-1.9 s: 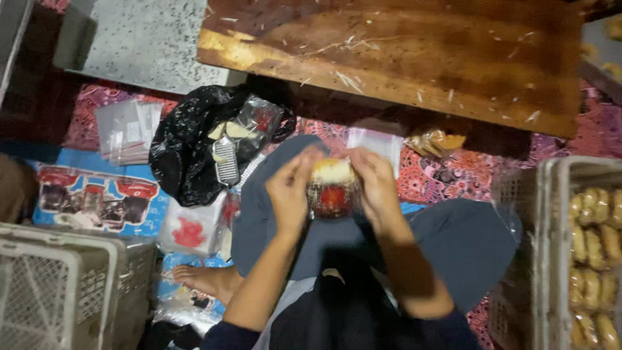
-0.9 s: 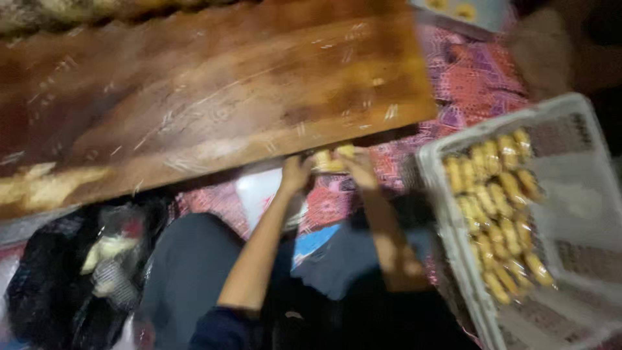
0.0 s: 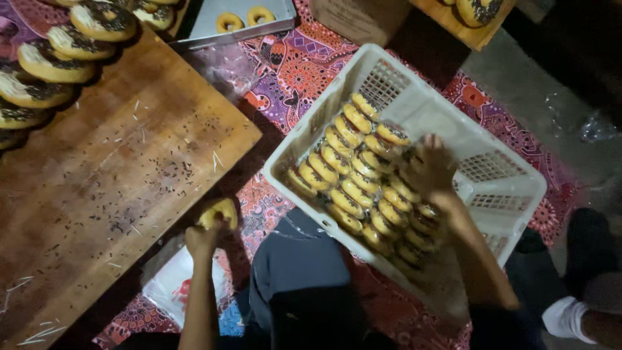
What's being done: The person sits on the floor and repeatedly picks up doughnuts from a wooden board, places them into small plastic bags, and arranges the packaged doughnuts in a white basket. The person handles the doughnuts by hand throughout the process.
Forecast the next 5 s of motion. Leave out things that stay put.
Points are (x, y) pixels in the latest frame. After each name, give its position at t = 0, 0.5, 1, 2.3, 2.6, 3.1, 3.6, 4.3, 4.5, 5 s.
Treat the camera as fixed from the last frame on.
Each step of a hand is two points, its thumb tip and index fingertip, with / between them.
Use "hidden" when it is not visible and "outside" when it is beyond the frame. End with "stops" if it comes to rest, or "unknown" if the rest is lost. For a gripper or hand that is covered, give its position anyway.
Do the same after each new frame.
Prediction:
bagged topped doughnut: (416, 167) (418, 184) hidden hidden hidden hidden hidden hidden hidden hidden
bagged doughnut: (405, 177) (406, 193) hidden hidden hidden hidden hidden hidden hidden hidden
bagged doughnut: (219, 215) (464, 215) hidden hidden hidden hidden hidden hidden hidden hidden
chocolate and cheese doughnut: hidden hidden hidden (65, 44) (65, 44) (139, 87) (156, 214) outside outside outside
left hand: (225, 220)/(205, 226) (241, 330)/(211, 294) outside/(135, 338) outside outside outside outside outside outside outside
right hand: (389, 175)/(407, 126) (451, 234)/(466, 186) (396, 261)/(400, 204) outside (73, 102)/(102, 76) (149, 101)/(181, 42) (158, 227)/(196, 172) outside outside outside

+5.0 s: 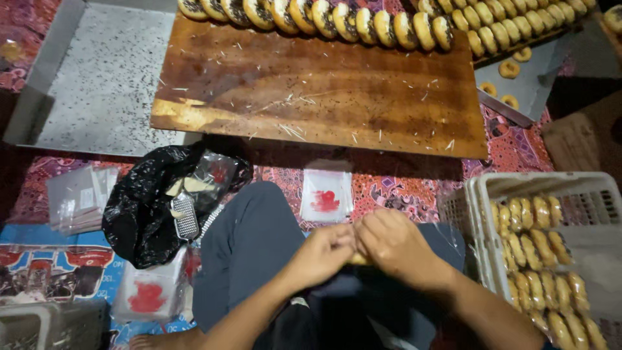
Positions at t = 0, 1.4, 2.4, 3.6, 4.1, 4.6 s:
chocolate and cheese doughnut: (360, 253) (375, 177) (386, 171) stops
chocolate and cheese doughnut: (443, 32) (443, 32) (443, 32) (349, 188) (326, 195) (353, 285)
clear plastic bag with red logo: (358, 251) (376, 178) (386, 171) stops
clear plastic bag with red logo: (327, 196) (327, 196) (251, 191) (319, 173) (326, 190) (353, 283)
left hand: (347, 237)/(356, 239) (312, 194)/(307, 191) (236, 177)/(250, 178) (293, 172)/(306, 161) (315, 192)/(323, 186) (337, 265)/(346, 267)
right hand: (366, 242)/(364, 230) (374, 176)/(382, 173) (429, 44)/(455, 45) (345, 213)/(408, 162) (346, 209)/(357, 183) (361, 256)/(357, 243)

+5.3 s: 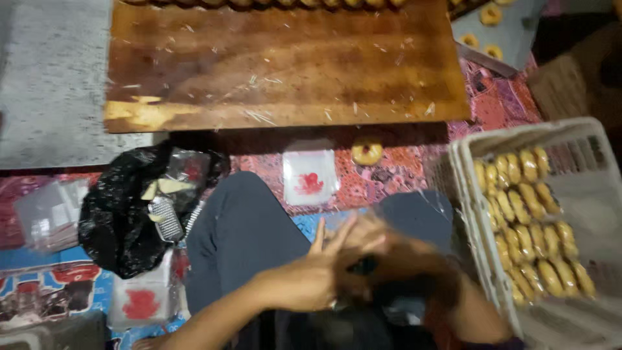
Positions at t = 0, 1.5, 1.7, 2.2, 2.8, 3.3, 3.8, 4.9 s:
chocolate and cheese doughnut: (355, 264) (364, 136) stops
chocolate and cheese doughnut: outside outside outside outside (385, 75) (320, 163) (302, 165) (316, 236)
clear plastic bag with red logo: (355, 264) (364, 136) stops
clear plastic bag with red logo: (310, 178) (309, 170) (310, 160) (241, 168) (263, 164) (288, 150) (294, 160) (315, 236)
left hand: (337, 275)/(359, 270) (295, 177)/(286, 144) (294, 164)/(262, 136) (220, 170)/(235, 163) (246, 165)/(266, 157) (283, 152)/(289, 146) (297, 166)/(308, 161) (295, 210)/(318, 200)
right hand: (373, 257)/(354, 210) (292, 164)/(294, 158) (299, 160)/(303, 165) outside (371, 85)/(422, 56) (322, 185)/(376, 123) (310, 187)/(337, 142) (323, 238)/(314, 218)

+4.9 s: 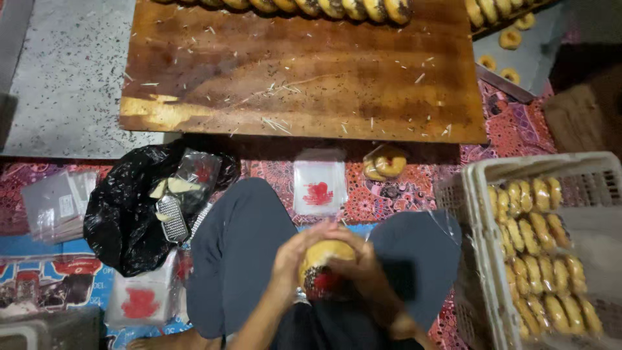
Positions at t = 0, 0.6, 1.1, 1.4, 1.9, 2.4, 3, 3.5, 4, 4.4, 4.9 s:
chocolate and cheese doughnut: (391, 163) (391, 163) (390, 175) (363, 195) (531, 193) (536, 174) hidden hidden hidden hidden hidden
chocolate and cheese doughnut: (377, 167) (377, 167) (384, 175) (357, 196) (531, 194) (535, 175) hidden hidden hidden hidden hidden
chocolate and cheese doughnut: (327, 266) (288, 199) (386, 172) (356, 194) (536, 189) (541, 170) hidden hidden hidden hidden hidden
chocolate and cheese doughnut: (397, 9) (397, 9) (397, 9) (397, 9) (397, 9) (397, 9) (397, 9) (397, 9) (397, 9) (403, 10) (417, 102)
clear plastic bag with red logo: (391, 163) (391, 163) (390, 175) (363, 195) (531, 193) (536, 174) hidden hidden hidden hidden hidden
clear plastic bag with red logo: (377, 167) (377, 167) (384, 175) (357, 196) (531, 194) (535, 175) hidden hidden hidden hidden hidden
clear plastic bag with red logo: (327, 270) (287, 202) (382, 177) (346, 201) (524, 199) (524, 184) hidden hidden hidden hidden hidden
clear plastic bag with red logo: (319, 188) (319, 188) (319, 188) (319, 188) (319, 188) (319, 188) (319, 188) (319, 188) (315, 182) (271, 180) (261, 178)
left hand: (310, 241)/(333, 232) (268, 221)/(266, 220) (374, 163)/(372, 167) (351, 189)/(350, 194) (464, 196)/(463, 182) (428, 155)/(425, 154) (360, 260)/(362, 236) (304, 203)/(301, 171) (309, 179)/(280, 160) (260, 174)/(278, 171) (250, 177)/(266, 174)
right hand: (333, 270)/(326, 247) (309, 211)/(310, 216) (383, 166)/(380, 165) (393, 228)/(393, 191) (536, 213)/(532, 192) (535, 181)/(542, 168) (530, 191)/(559, 174) (338, 187)/(338, 170) (318, 197)/(314, 184) (399, 13)/(436, 9) (410, 131)/(455, 98)

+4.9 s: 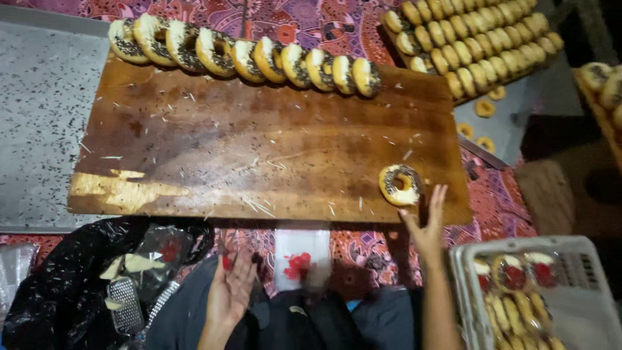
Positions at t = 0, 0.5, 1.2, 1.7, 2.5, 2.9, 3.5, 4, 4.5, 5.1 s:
chocolate and cheese doughnut: (400, 185) (353, 293) (296, 306) outside (294, 335) (272, 326) (249, 295) (367, 240) stops
clear plastic bag with red logo: (231, 262) (275, 262) (289, 296) outside (294, 337) (272, 327) (249, 295) (367, 240) stops
clear plastic bag with red logo: (300, 260) (300, 260) (300, 260) (300, 260) (300, 260) (300, 260) (300, 260) (300, 260) (304, 256) (224, 256)
left hand: (219, 261)/(237, 254) (256, 266)/(277, 251) (292, 305)/(307, 295) outside (263, 333)/(271, 314) (229, 319)/(229, 298) (226, 330)/(223, 325) (289, 280)/(277, 239) (289, 259)/(258, 226) (203, 246)/(225, 234)
right hand: (394, 214)/(439, 184) (349, 323)/(417, 251) outside/(353, 315) outside (314, 300)/(301, 303) (283, 277)/(271, 282) (276, 299)/(276, 299) (353, 233)/(360, 218) (303, 251)/(306, 247) (357, 76)/(405, 71)

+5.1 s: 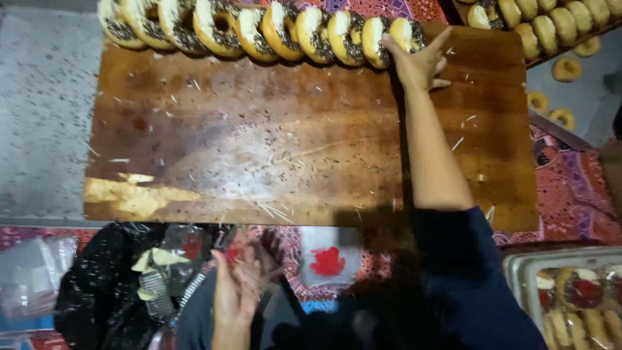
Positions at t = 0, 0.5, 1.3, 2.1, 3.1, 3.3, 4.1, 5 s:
chocolate and cheese doughnut: (406, 39) (419, 189) (353, 330) outside (273, 343) (353, 295) (405, 237) (405, 237)
chocolate and cheese doughnut: (377, 43) (377, 43) (377, 43) (377, 43) (377, 43) (377, 43) (377, 43) (409, 154)
clear plastic bag with red logo: (236, 261) (255, 250) (344, 337) outside (273, 346) (353, 296) (405, 237) (405, 237)
clear plastic bag with red logo: (328, 257) (328, 257) (328, 257) (328, 257) (328, 257) (328, 257) (327, 250) (254, 249)
left hand: (211, 252)/(236, 235) (231, 249)/(258, 229) (339, 305)/(344, 285) outside outside/(261, 341) (312, 335)/(303, 299) (319, 258)/(281, 232) (237, 253)/(254, 239)
right hand: (391, 42)/(455, 34) (411, 215)/(482, 188) outside/(453, 320) outside (305, 317)/(303, 312) (367, 276)/(367, 263) (327, 287)/(326, 264) (399, 184)/(459, 144)

